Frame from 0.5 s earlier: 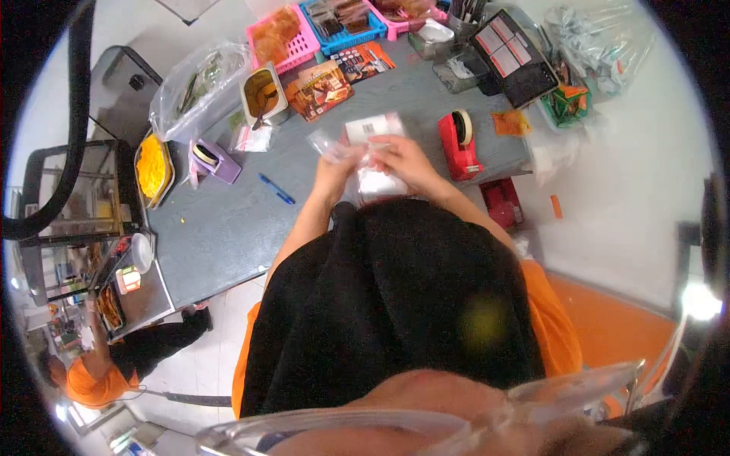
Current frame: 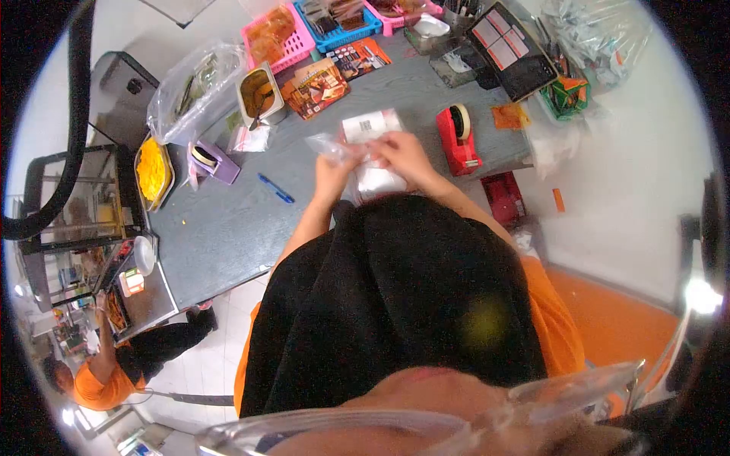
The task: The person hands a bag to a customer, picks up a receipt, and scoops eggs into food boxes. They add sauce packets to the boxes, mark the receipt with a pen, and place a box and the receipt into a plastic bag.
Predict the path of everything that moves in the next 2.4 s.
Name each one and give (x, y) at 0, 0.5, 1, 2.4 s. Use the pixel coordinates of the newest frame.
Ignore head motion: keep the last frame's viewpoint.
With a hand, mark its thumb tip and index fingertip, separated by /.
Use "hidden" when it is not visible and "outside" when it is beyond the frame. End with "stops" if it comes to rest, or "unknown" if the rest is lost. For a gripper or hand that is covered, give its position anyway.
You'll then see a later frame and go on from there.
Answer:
small clear plastic bag: (338, 149) (372, 145) (333, 144) (336, 145)
right hand: (373, 144)/(373, 146) (381, 154)/(381, 144) (367, 174)/(361, 162) (394, 164)/(393, 162)

